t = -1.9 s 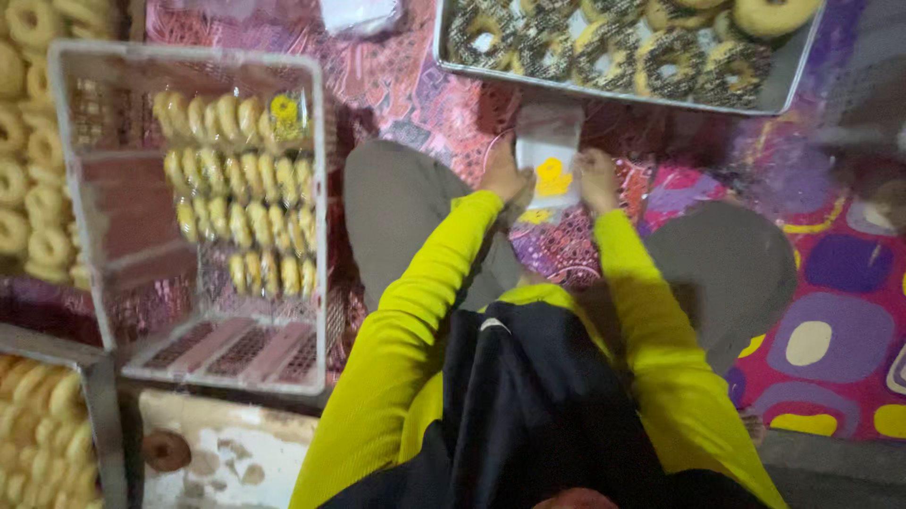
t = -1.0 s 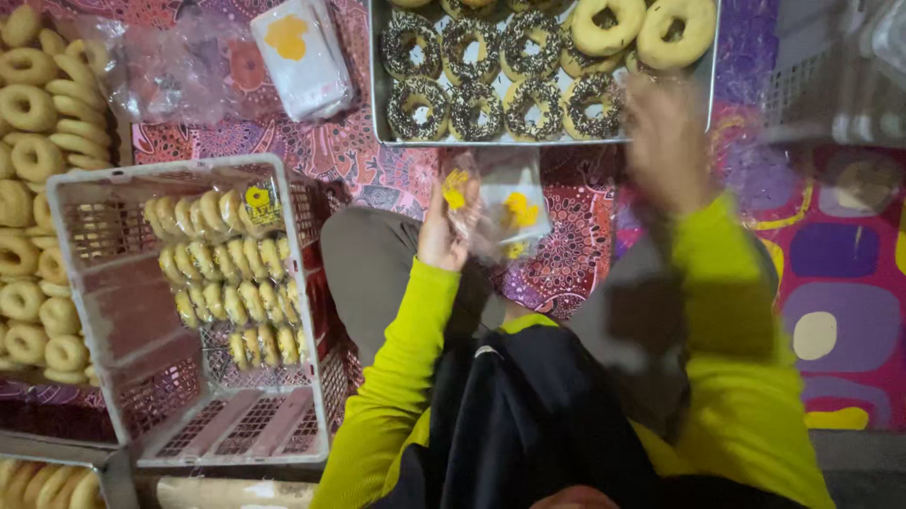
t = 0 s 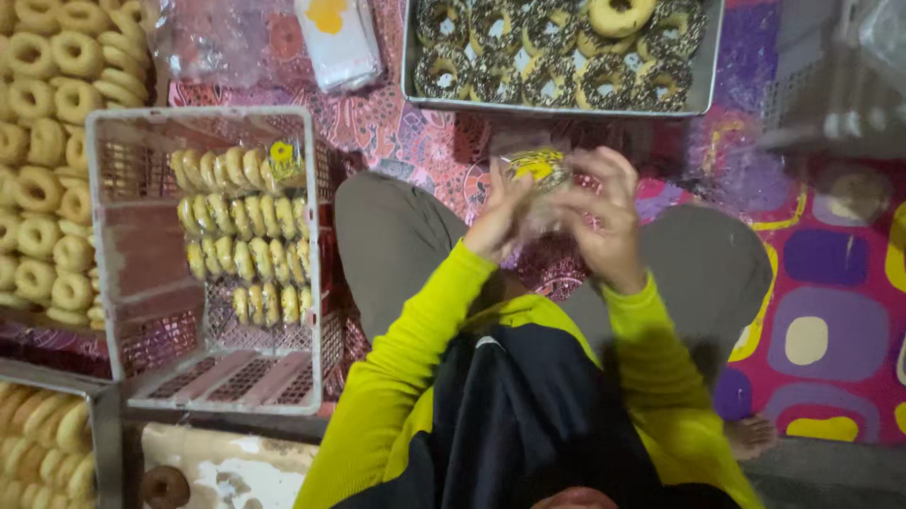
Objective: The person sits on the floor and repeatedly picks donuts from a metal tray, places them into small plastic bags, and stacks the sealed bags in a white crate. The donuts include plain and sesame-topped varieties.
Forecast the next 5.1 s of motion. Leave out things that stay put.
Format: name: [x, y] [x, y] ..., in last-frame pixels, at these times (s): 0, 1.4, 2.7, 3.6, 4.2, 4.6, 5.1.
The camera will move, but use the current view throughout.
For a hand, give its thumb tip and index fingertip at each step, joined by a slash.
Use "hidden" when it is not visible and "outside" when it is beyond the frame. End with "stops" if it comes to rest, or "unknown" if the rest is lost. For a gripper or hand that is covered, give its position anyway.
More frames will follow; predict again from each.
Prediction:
chocolate sprinkle donut: [535, 170] [413, 262] [600, 149] stops
chocolate sprinkle donut: [620, 11] hidden outside [538, 207] [554, 313] [501, 282] [451, 262]
clear bag with yellow logo: [535, 173] [413, 262] [600, 149] stops
clear bag with yellow logo: hidden [521, 197] [468, 165] [533, 191] [554, 314] [501, 284] [451, 263]
left hand: [542, 192]/[547, 170] [405, 282]/[397, 273] [437, 155]/[469, 146] [540, 206]/[509, 164] [547, 274]/[552, 264] [473, 222]/[486, 221] [438, 282]/[434, 269]
right hand: [557, 200]/[566, 183] [444, 257]/[443, 256] [604, 26]/[629, 13] [566, 202]/[562, 193] [596, 267]/[587, 219] [511, 226]/[496, 225] [470, 262]/[469, 250]

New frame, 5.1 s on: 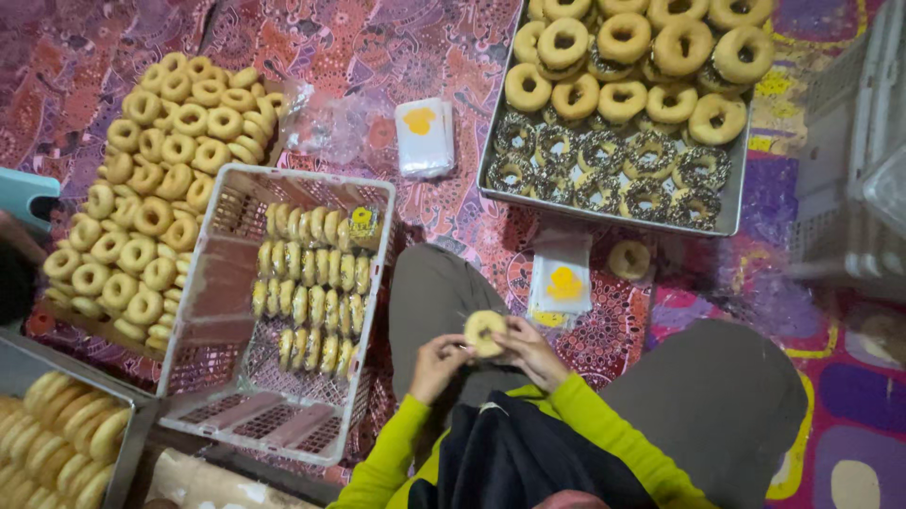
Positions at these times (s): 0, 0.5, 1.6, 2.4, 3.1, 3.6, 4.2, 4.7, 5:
chocolate sprinkle donut: [628, 260] [628, 260] hidden hidden hidden hidden hidden hidden [596, 282]
chocolate sprinkle donut: [486, 334] [650, 269] hidden [634, 266] [634, 266] [634, 266] [634, 266] [607, 281] [590, 290]
chocolate sprinkle donut: hidden hidden hidden [548, 287] [590, 331] [515, 328] [451, 325] [616, 282] [582, 304]
clear bag with yellow logo: [628, 260] [628, 260] hidden hidden hidden hidden hidden hidden [596, 282]
clear bag with yellow logo: [486, 334] [650, 269] hidden [634, 266] [634, 266] [634, 266] [634, 266] [607, 281] [590, 290]
clear bag with yellow logo: [562, 277] [562, 277] [459, 235] [540, 233] [590, 323] [521, 320] [460, 318] [622, 278] [592, 297]
left hand: [469, 353]/[466, 340] [514, 299]/[513, 277] [446, 228]/[465, 223] [505, 211]/[532, 205] [578, 307]/[581, 280] [578, 405]/[597, 405] [438, 342]/[434, 334] [617, 270]/[606, 266] [596, 306]/[569, 256]
right hand: [501, 340]/[501, 330] [660, 279]/[674, 274] [525, 183]/[513, 154] [579, 278]/[559, 260] [607, 297]/[604, 283] [586, 391]/[578, 370] [479, 328]/[479, 320] [636, 274]/[643, 273] [634, 275]/[635, 271]

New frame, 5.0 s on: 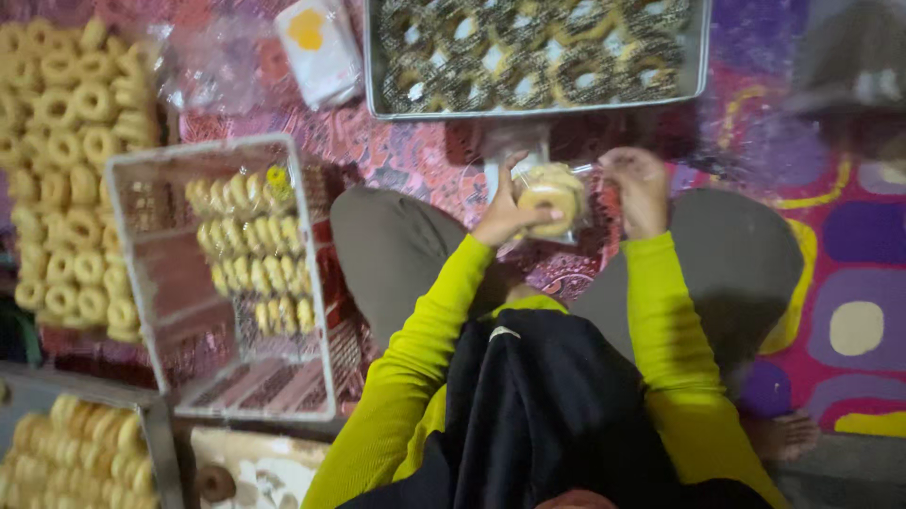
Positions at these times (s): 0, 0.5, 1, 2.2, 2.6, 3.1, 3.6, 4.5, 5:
chocolate sprinkle donut: [555, 181] [240, 334] hidden hidden hidden hidden hidden hidden hidden
chocolate sprinkle donut: [551, 192] [241, 344] hidden hidden hidden hidden hidden hidden hidden
chocolate sprinkle donut: [545, 209] [264, 345] hidden hidden hidden hidden hidden hidden hidden
clear bag with yellow logo: [555, 181] [240, 334] hidden hidden hidden hidden hidden hidden hidden
clear bag with yellow logo: [551, 192] [241, 344] hidden hidden hidden hidden hidden hidden hidden
clear bag with yellow logo: [545, 209] [264, 345] hidden hidden hidden hidden hidden hidden hidden
stack of clear bags with yellow logo: [510, 167] [510, 167] [510, 167] [510, 167] [510, 167] [524, 180] [522, 176] [523, 177] [520, 190]
left hand: [557, 211]/[524, 152] [284, 352]/[203, 325] [252, 283]/[215, 290] [519, 115]/[519, 104] [498, 154]/[494, 134] [506, 214]/[496, 176] [504, 209]/[496, 177] [508, 218]/[494, 169] [508, 207]/[485, 167]
right hand: [599, 162]/[601, 155] [607, 180]/[609, 180] [664, 234]/[665, 233] [521, 264]/[523, 239] [553, 214]/[562, 205] [542, 226]/[549, 179] [528, 214]/[523, 192] [534, 206]/[526, 189] [538, 218]/[527, 201]

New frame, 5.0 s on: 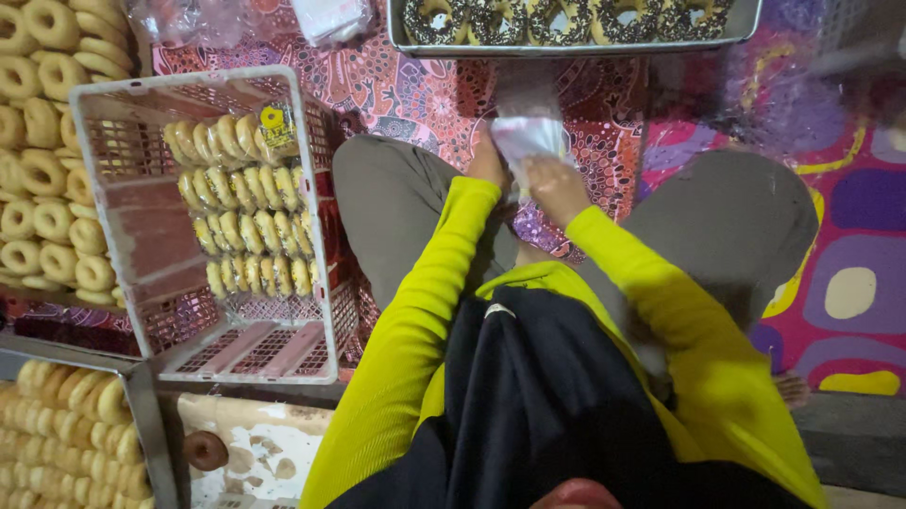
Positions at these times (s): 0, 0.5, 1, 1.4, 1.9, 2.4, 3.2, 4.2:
chocolate sprinkle donut: hidden hidden hidden hidden outside outside [584, 136] [585, 263]
clear bag with yellow logo: hidden [530, 149] [530, 149] [530, 157] [390, 143] [399, 119] [534, 107] [585, 263]
left hand: [505, 164]/[483, 121] [492, 150]/[481, 116] [510, 142]/[492, 108] [514, 163]/[496, 130] [369, 129]/[389, 114] [360, 107]/[395, 86] [487, 97]/[489, 66] [571, 219]/[584, 215]
right hand: [540, 175]/[530, 157] [562, 143]/[571, 121] [552, 127]/[560, 116] [499, 129]/[514, 143] outside outside [576, 173]/[619, 136] [607, 228]/[604, 209]

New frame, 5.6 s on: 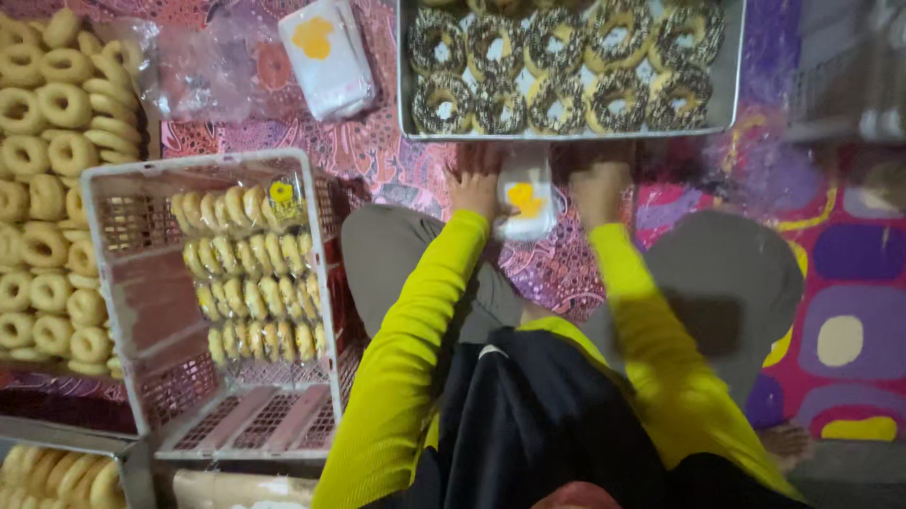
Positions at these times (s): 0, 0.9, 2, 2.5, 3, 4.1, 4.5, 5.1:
chocolate sprinkle donut: hidden hidden [581, 321] [488, 306] [423, 296] [613, 177] stops
chocolate sprinkle donut: hidden hidden hidden hidden hidden outside outside [527, 210]
clear bag with yellow logo: [524, 195] [382, 167] [582, 315] [486, 304] [423, 296] [613, 177] stops
clear bag with yellow logo: hidden hidden hidden [537, 214] [537, 214] [486, 173] [404, 187] [505, 192]
left hand: [516, 216]/[495, 168] [358, 164]/[391, 142] [552, 250]/[566, 232] [585, 359]/[589, 350] [397, 306]/[396, 299] [450, 185]/[458, 171] [378, 167]/[405, 148] [519, 186]/[509, 152]

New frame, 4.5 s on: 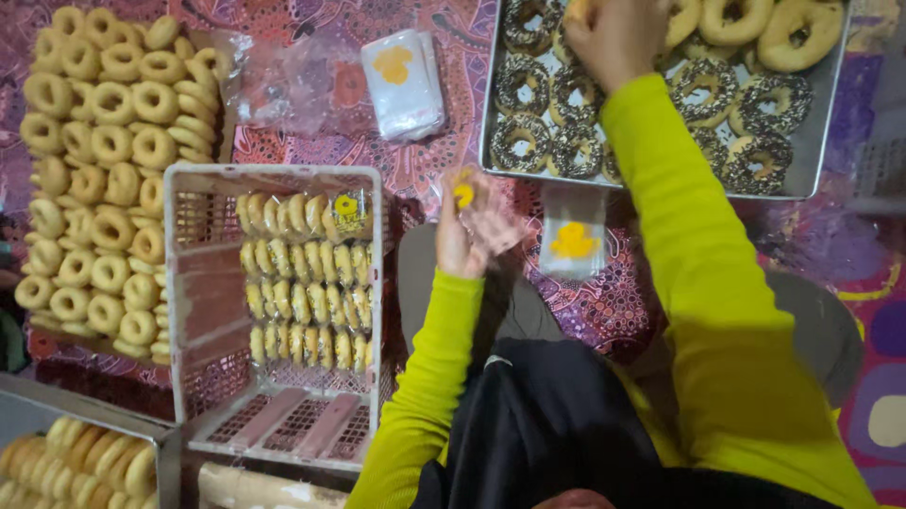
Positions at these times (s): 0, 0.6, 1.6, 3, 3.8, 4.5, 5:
chocolate sprinkle donut: hidden hidden hidden [398, 319] [354, 365] [342, 384] [342, 384]
chocolate sprinkle donut: [669, 218] [669, 218] [669, 218] [401, 333] [367, 361] [356, 385] [356, 385]
chocolate sprinkle donut: [592, 11] [584, 243] [647, 386] [403, 343] [379, 353] [368, 386] [368, 386]
clear bag with yellow logo: hidden hidden hidden [398, 319] [354, 365] [342, 384] [342, 384]
clear bag with yellow logo: [669, 218] [669, 218] [669, 218] [401, 333] [367, 361] [356, 385] [356, 385]
clear bag with yellow logo: [478, 209] [583, 224] [672, 419] [404, 347] [379, 354] [368, 386] [368, 386]
clear bag with yellow logo: [573, 233] [573, 233] [573, 233] [573, 233] [573, 233] [572, 226] [528, 218]
left hand: [440, 186]/[466, 170] [584, 218]/[573, 184] [641, 399]/[674, 384] [407, 356]/[351, 299] [386, 361]/[329, 347] [568, 245]/[554, 191] [496, 214]/[519, 200]
right hand: [573, 19]/[595, 1] [608, 263]/[611, 218] [625, 386]/[620, 369] [559, 326]/[562, 331] [606, 330]/[612, 310] [565, 203]/[577, 195] [554, 295]/[537, 247]

